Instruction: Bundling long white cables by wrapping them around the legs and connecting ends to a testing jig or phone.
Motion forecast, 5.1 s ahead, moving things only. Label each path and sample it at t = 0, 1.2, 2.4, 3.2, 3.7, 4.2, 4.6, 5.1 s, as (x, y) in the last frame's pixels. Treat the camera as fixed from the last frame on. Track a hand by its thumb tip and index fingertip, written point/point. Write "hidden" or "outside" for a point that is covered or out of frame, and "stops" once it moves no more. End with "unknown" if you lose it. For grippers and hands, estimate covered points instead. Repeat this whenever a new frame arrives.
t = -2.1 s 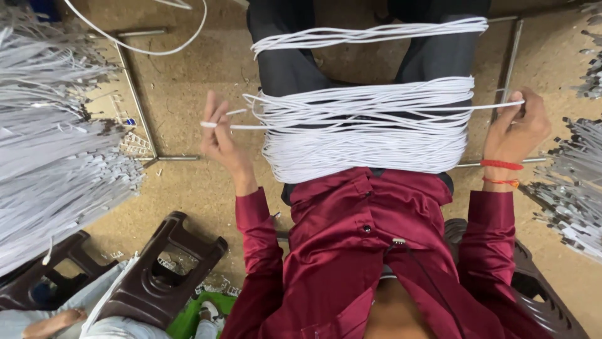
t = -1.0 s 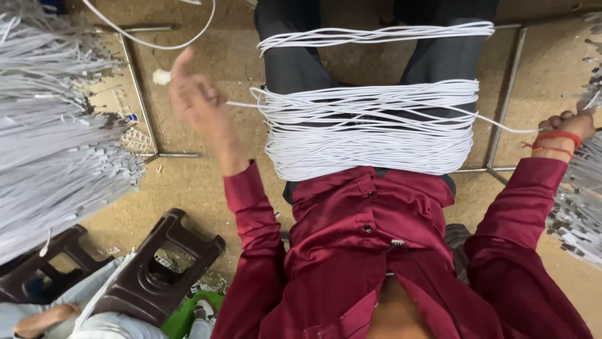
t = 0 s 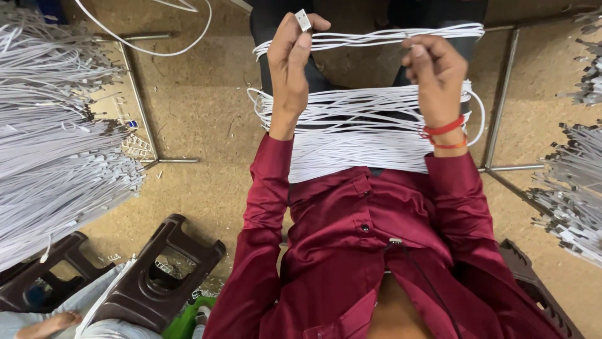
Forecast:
left hand: (305, 37)/(322, 27) outside/(311, 10) outside/(302, 5) outside stops
right hand: (416, 47)/(407, 43) (391, 54)/(385, 50) (392, 44)/(387, 44) outside/(415, 1) outside outside outside/(423, 2) outside/(422, 2)

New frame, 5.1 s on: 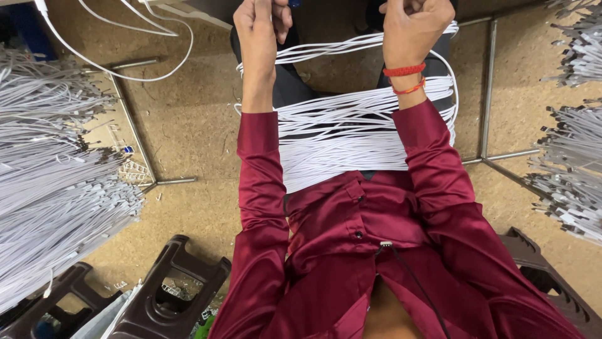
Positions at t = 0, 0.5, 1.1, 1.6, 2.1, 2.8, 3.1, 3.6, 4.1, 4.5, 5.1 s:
white USB cable: (341, 99) (342, 99) (346, 96) (328, 95) (356, 50) (346, 59) (346, 59) (346, 59) hidden hidden hidden
white USB cable: hidden hidden hidden hidden hidden (328, 109) (329, 108) (328, 91) (352, 97) (352, 117) (350, 119)
left hand: outside/(282, 6) outside/(282, 4) outside/(282, 17) (23, 125)/(52, 101) (146, 130)/(154, 117) (230, 124)/(236, 129) (257, 123)/(258, 119) (297, 127)/(297, 119) (219, 127)/(231, 125) (190, 150)/(200, 148) (132, 168)/(150, 154)
right hand: outside/(395, 6) outside (418, 2)/(418, 9) unknown

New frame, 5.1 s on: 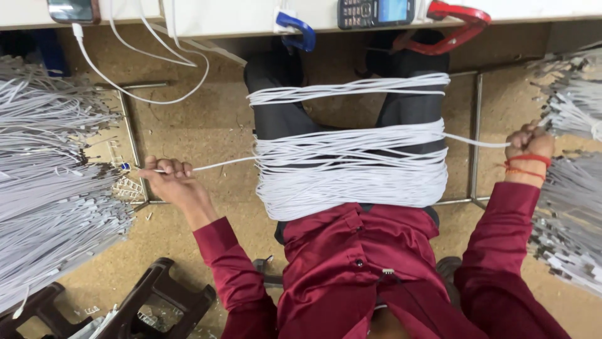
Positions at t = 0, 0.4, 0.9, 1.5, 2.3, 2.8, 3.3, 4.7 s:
white USB cable: (353, 138) (360, 111) (345, 110) (343, 106) (353, 104) stops
left hand: (138, 171)/(157, 158) (241, 90)/(255, 85) (286, 41)/(301, 45) (283, 30)/(299, 45) (284, 21)/(298, 36) stops
right hand: (537, 120)/(535, 120) (516, 86)/(509, 81) (428, 72)/(421, 62) (403, 77)/(393, 74) (405, 44)/(397, 40) (408, 21)/(403, 31) (404, 21)/(397, 31) (404, 19)/(395, 27)

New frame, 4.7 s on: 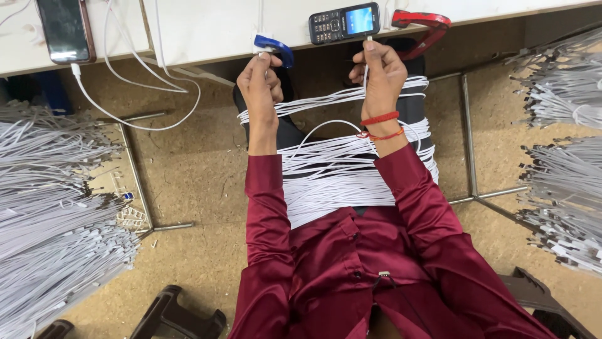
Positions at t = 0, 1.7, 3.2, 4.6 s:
white USB cable: (336, 121) (344, 87) (339, 87) (339, 87)
left hand: (263, 54)/(277, 66) (131, 176)/(143, 169) (217, 169)/(226, 166) (235, 112)/(242, 105)
right hand: (372, 43)/(366, 50) outside/(595, 61) (444, 114)/(445, 113) (523, 83)/(515, 78)

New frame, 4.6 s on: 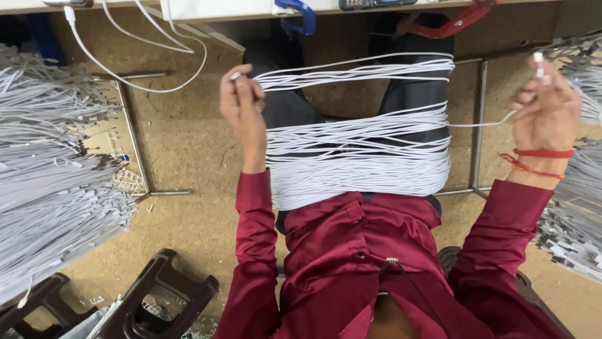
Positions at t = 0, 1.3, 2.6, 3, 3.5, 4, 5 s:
left hand: (239, 77)/(247, 70) (285, 37)/(289, 40) (281, 24)/(290, 26) (283, 19)/(290, 23) (285, 19)/(292, 24) (285, 21)/(292, 27) (283, 19)/(287, 27)
right hand: (553, 77)/(545, 71) (383, 121)/(376, 114) (384, 114)/(377, 106) (391, 85)/(386, 84) (413, 18)/(404, 19) (413, 10)/(405, 16) (411, 12)/(402, 17)

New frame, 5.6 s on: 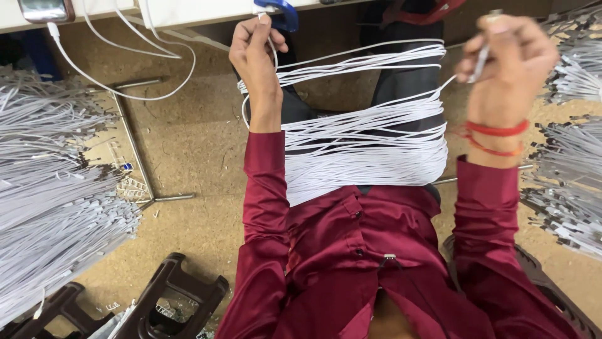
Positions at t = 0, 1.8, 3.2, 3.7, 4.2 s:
white USB cable: (362, 110) (352, 53) (346, 62) stops
white USB cable: hidden hidden (331, 114) (344, 134) (338, 133)
left hand: (262, 17)/(268, 25) (204, 141)/(226, 146) (256, 127)/(268, 125) (173, 174)/(181, 172) (102, 188)/(108, 169)
right hand: (494, 27)/(485, 35) (553, 83)/(543, 94) (382, 109)/(384, 104) (477, 112)/(482, 106) (533, 104)/(525, 101)

